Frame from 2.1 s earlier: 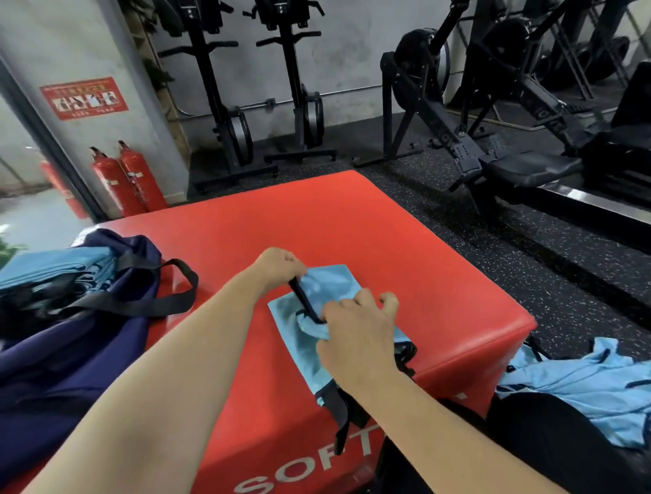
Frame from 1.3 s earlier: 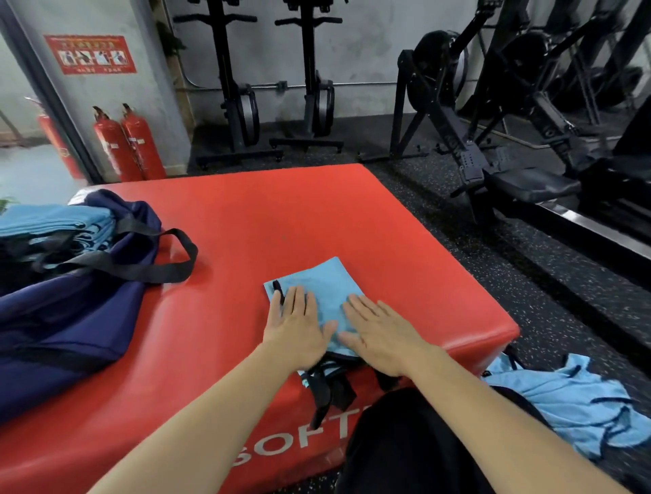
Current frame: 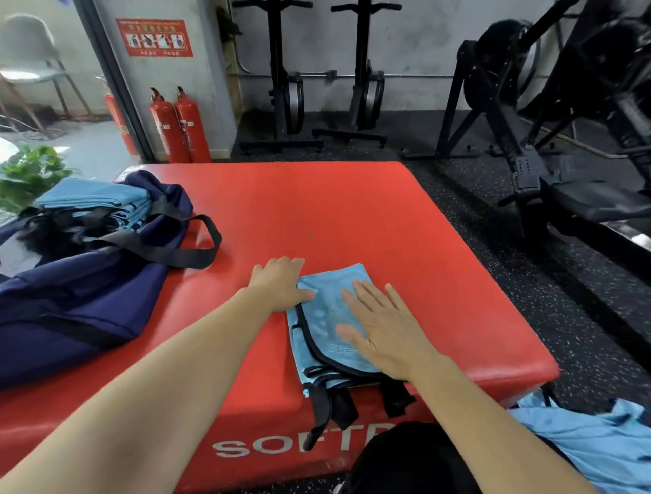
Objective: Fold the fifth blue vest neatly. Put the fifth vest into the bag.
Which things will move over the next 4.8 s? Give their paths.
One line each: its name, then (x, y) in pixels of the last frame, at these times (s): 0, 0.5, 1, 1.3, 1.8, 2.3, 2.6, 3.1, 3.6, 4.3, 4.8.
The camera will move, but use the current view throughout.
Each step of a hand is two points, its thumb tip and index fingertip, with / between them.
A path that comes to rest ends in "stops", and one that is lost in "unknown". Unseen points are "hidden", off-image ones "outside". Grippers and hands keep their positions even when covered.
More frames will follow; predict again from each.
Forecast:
light blue vest with black trim: (331, 324) (338, 306) (358, 320) (355, 324) (351, 323) (351, 326) (350, 326) (343, 329) (224, 315) (54, 213) (86, 190)
left hand: (313, 292)/(301, 263) (315, 267)/(315, 259) (318, 320)/(345, 312) (322, 344)/(345, 332) (331, 328)/(319, 297) (316, 315)/(289, 328) (328, 337)/(293, 328) (307, 333)/(277, 321) (161, 351)/(180, 318) outside/(6, 201) (39, 196)/(48, 186)
right hand: (342, 325)/(344, 285) (362, 339)/(356, 305) (402, 312)/(388, 288) (395, 295)/(401, 288) (369, 334)/(369, 299) (408, 310)/(404, 305) (393, 330)/(400, 319) (383, 328)/(395, 306) (271, 303)/(259, 304) (89, 220)/(78, 210) (113, 189)/(110, 176)

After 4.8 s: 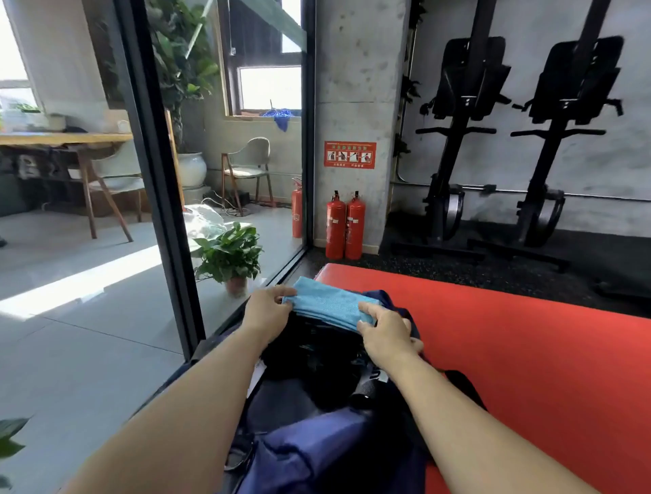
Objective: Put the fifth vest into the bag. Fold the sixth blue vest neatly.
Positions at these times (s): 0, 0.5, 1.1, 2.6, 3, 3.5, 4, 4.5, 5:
left hand: (287, 302)/(295, 292) (315, 284)/(321, 263) (319, 313)/(322, 281) unknown
right hand: (363, 314)/(358, 295) (350, 312)/(353, 288) (348, 338)/(348, 305) unknown

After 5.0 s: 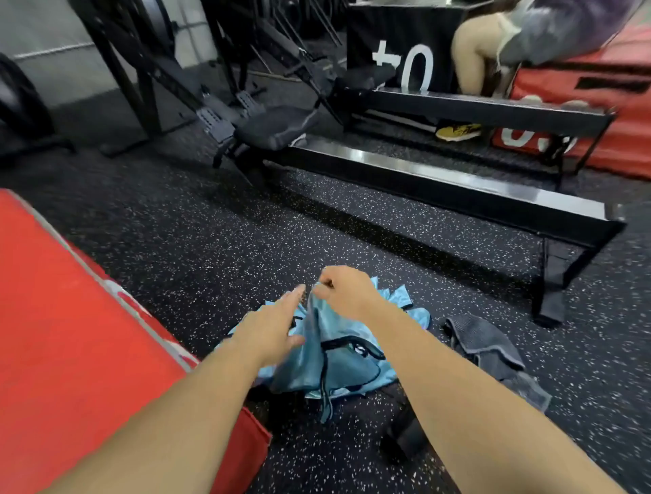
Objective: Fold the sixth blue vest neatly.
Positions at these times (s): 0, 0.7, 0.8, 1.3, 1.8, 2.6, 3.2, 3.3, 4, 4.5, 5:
light blue vest with black trim: (328, 346) (288, 314) (268, 327) (319, 369) (283, 373) (308, 363) (294, 351) (299, 369) (273, 348) (273, 386) (290, 369)
left hand: (304, 336)/(303, 281) (235, 278)/(222, 289) (244, 303)/(229, 292) (222, 306)/(249, 305) (215, 290)/(215, 318) (267, 263)/(240, 307) (228, 330)/(202, 370) (211, 324)/(213, 342) (167, 361)/(86, 407) (206, 361)/(173, 377) (36, 365)/(83, 366)
right hand: (316, 284)/(322, 292) (347, 270)/(358, 285) (345, 246)/(349, 255) (258, 221)/(274, 232) (286, 265)/(301, 262) (280, 252)/(254, 259) (245, 168)/(280, 210) (171, 284)/(251, 287) (295, 222)/(309, 232) (204, 400)/(204, 365) (244, 334)/(255, 296)

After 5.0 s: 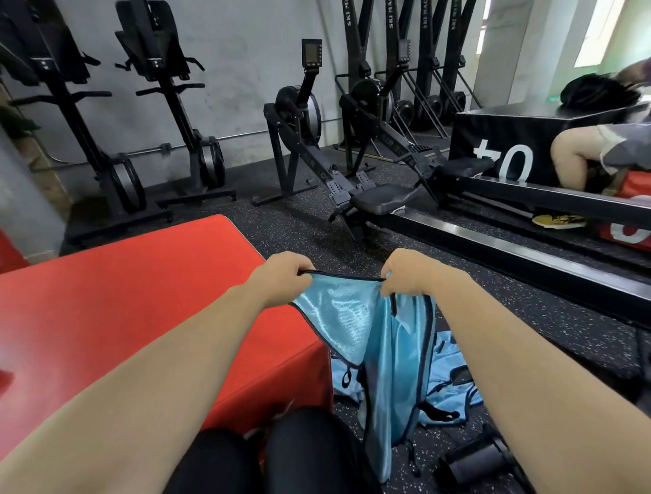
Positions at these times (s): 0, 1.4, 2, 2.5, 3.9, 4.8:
light blue vest with black trim: (381, 341) (357, 292) (330, 263) (267, 232) (157, 327) (133, 332)
left hand: (301, 276)/(313, 283) (325, 191)/(324, 201) (280, 179)/(285, 184) (176, 132)/(184, 138) outside/(15, 331) (82, 378)/(76, 342)
right hand: (378, 287)/(381, 277) (402, 205)/(389, 207) (374, 184)/(367, 192) (246, 145)/(249, 159) outside (156, 357)/(153, 353)

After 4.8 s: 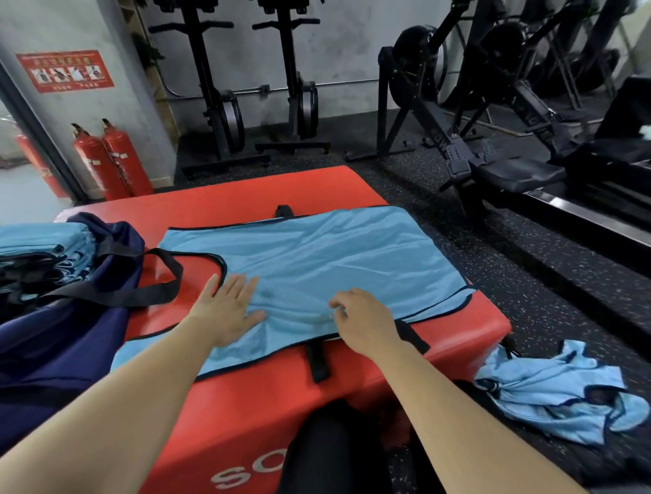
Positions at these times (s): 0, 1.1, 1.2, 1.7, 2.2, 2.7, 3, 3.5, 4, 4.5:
light blue vest with black trim: (310, 275) (327, 276) (327, 275) (335, 287) (344, 297) (336, 289) (337, 289) (333, 300) (342, 303) (336, 282)
left hand: (263, 309)/(254, 272) (352, 321)/(354, 319) (356, 322)/(353, 319) (372, 365)/(366, 352) (386, 330)/(382, 339) (390, 366)/(373, 298) (389, 367)/(361, 288) (385, 332)/(356, 277) (345, 278)/(313, 241) (302, 230)/(299, 220)
right hand: (339, 307)/(330, 301) (456, 291)/(443, 288) (453, 288)/(439, 284) (475, 314)/(461, 306) (468, 300)/(476, 308) (409, 304)/(411, 283) (381, 300)/(373, 282) (377, 255)/(379, 240) (383, 245)/(386, 235) (396, 220)/(389, 215)

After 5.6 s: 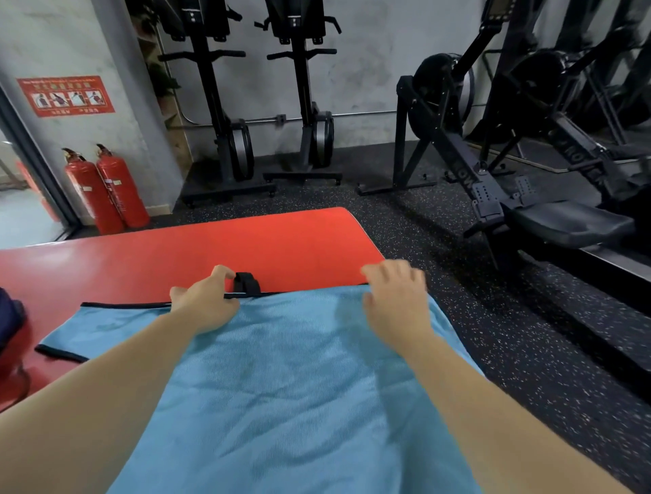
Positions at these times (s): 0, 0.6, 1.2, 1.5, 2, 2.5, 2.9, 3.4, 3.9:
light blue vest with black trim: (290, 392) (277, 398) (273, 401) (267, 408) outside outside outside outside outside
left hand: (234, 293)/(233, 272) (207, 300)/(204, 300) (194, 286)/(186, 292) (141, 269)/(132, 280) outside outside outside outside outside
right hand: (370, 298)/(368, 282) (366, 299)/(364, 282) (380, 302)/(382, 297) (400, 267)/(391, 267) (472, 378)/(451, 363) (498, 435)/(471, 420) (500, 480)/(462, 442) outside outside

